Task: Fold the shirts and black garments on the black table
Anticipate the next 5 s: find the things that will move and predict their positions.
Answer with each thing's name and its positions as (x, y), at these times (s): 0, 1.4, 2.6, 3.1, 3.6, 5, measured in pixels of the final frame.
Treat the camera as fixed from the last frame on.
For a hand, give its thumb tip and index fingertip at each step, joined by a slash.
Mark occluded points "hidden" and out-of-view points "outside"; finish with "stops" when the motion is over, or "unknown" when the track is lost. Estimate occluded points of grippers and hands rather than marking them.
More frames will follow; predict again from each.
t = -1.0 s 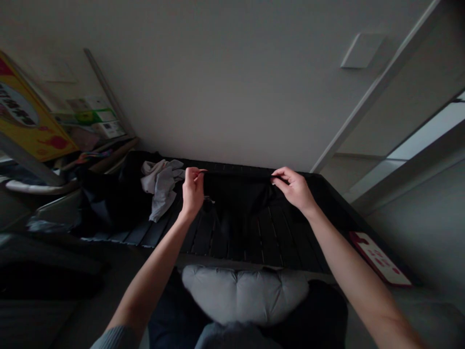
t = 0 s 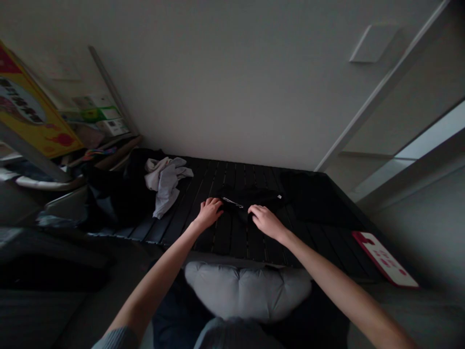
black Sunday Funday T-shirt: (243, 203) (252, 223) (242, 176) (244, 182) (241, 194) (248, 194)
left hand: (221, 212)/(225, 205) (208, 197)/(205, 200) (238, 184)/(231, 185) (215, 174)/(215, 177) (215, 216)/(214, 208) (237, 170)/(239, 161)
right hand: (255, 215)/(249, 215) (288, 188)/(287, 187) (261, 181)/(263, 181) (274, 173)/(277, 177) (269, 201)/(271, 197) (237, 217)/(236, 206)

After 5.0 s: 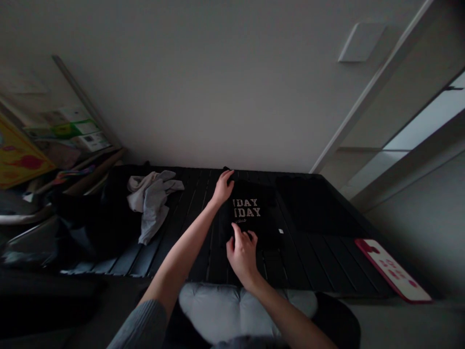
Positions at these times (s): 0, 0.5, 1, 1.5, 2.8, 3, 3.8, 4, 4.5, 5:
black Sunday Funday T-shirt: (244, 210) (249, 212) (249, 211) (248, 213) (237, 220) (237, 226) (240, 213) (241, 219) (241, 219) (295, 207)
left hand: (230, 182)/(232, 173) (241, 205)/(236, 196) (241, 205)/(237, 196) (290, 236)/(280, 224) (236, 263)/(236, 244) (233, 283)/(236, 254) (222, 203)/(217, 189) (230, 217)/(229, 204) (227, 219)/(230, 209) (283, 206)/(283, 193)
right hand: (234, 239)/(231, 226) (261, 209)/(269, 200) (263, 197)/(268, 194) (269, 194)/(268, 186) (254, 239)/(246, 224) (260, 270)/(247, 245) (250, 204)/(256, 191) (248, 216)/(259, 206) (252, 213)/(252, 209) (313, 198)/(309, 192)

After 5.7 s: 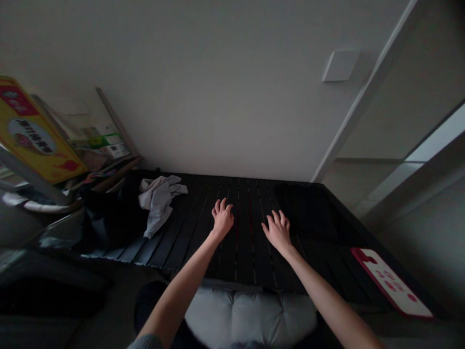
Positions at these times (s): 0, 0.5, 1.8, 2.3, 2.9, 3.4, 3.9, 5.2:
light grey buttoned T-shirt: (161, 201) (161, 201) (227, 222) (233, 224) (232, 235) (230, 206) (229, 204) (234, 218)
left hand: (230, 216)/(233, 207) (168, 220)/(163, 207) (211, 221)/(215, 214) (191, 220)/(192, 219) (203, 204)/(204, 204) (215, 194)/(211, 181) (208, 223)/(206, 213) (209, 202)/(205, 197)
right hand: (266, 224)/(269, 218) (264, 225)/(265, 219) (246, 227)/(236, 218) (253, 211)/(251, 216) (253, 204)/(258, 208) (246, 192)/(250, 183) (254, 213)/(258, 206) (214, 243)/(213, 228)

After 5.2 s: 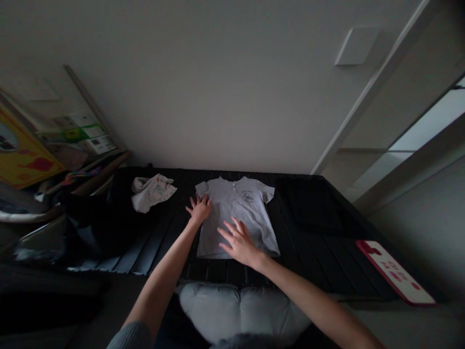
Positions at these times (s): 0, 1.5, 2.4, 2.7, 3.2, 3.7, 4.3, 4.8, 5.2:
light grey buttoned T-shirt: (236, 215) (245, 216) (240, 224) (239, 222) (235, 226) (234, 226) (236, 242) (234, 214) (234, 219)
left hand: (210, 200)/(206, 195) (247, 212)/(245, 199) (274, 260)/(275, 254) (258, 254)/(261, 247) (241, 277)/(239, 254) (229, 281)/(232, 255) (222, 286)/(230, 284) (219, 201)/(215, 190) (229, 215)/(228, 207)
right hand: (221, 245)/(218, 230) (252, 225)/(250, 222) (270, 202)/(266, 194) (266, 190)/(261, 179) (223, 211)/(219, 200) (245, 238)/(237, 229) (258, 293)/(251, 288) (242, 196)/(243, 192) (239, 210)/(245, 200)

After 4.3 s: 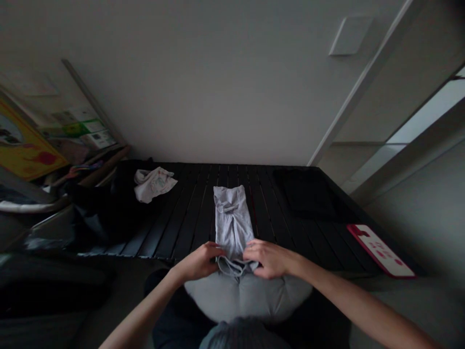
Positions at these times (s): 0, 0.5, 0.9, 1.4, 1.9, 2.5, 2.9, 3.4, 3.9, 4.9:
light grey buttoned T-shirt: (234, 229) (231, 204) (232, 208) (235, 210) (298, 188) (307, 195) stops
white patterned shirt with mint collar: (161, 180) (161, 180) (161, 180) (161, 180) (161, 180) (161, 180) (161, 180) (185, 189) (264, 205) (241, 197)
plain off-white garment: (143, 188) (143, 188) (143, 188) (143, 188) (143, 188) (143, 188) (143, 188) (162, 190) (221, 200) (159, 199)
left hand: (220, 264)/(228, 262) (217, 190)/(213, 180) (227, 204)/(226, 196) (227, 208)/(227, 200) (290, 194)/(285, 176) (232, 204)/(233, 194) (162, 196)/(159, 185) (191, 200)/(196, 197) (198, 183)/(203, 178) (228, 215)/(228, 203)
right hand: (253, 269)/(247, 266) (239, 186)/(240, 182) (237, 200)/(242, 191) (247, 201)/(247, 194) (316, 179)/(313, 173) (266, 206)/(266, 201) (257, 211)/(258, 205) (258, 212)/(258, 205) (249, 213)/(247, 203) (262, 177)/(253, 176)

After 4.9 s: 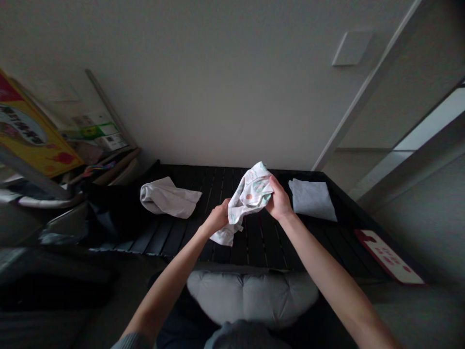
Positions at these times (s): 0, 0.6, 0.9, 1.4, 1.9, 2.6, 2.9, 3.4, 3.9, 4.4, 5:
white patterned shirt with mint collar: (247, 198) (234, 220) (236, 220) (236, 215) (249, 224) (241, 203) (241, 204) (240, 216) (242, 216) (244, 216) (254, 217)
left hand: (234, 215)/(234, 204) (249, 210)/(245, 193) (235, 193)/(234, 197) (202, 189)/(204, 193) unknown
right hand: (268, 178)/(259, 178) (247, 187)/(243, 186) (243, 218)/(239, 193) (267, 197)/(266, 197) (275, 205)/(272, 201) (258, 208)/(262, 198) (263, 219)/(262, 210) (280, 225)/(275, 218) (233, 235)/(228, 224) (209, 265)/(205, 247) (235, 245)/(229, 236)

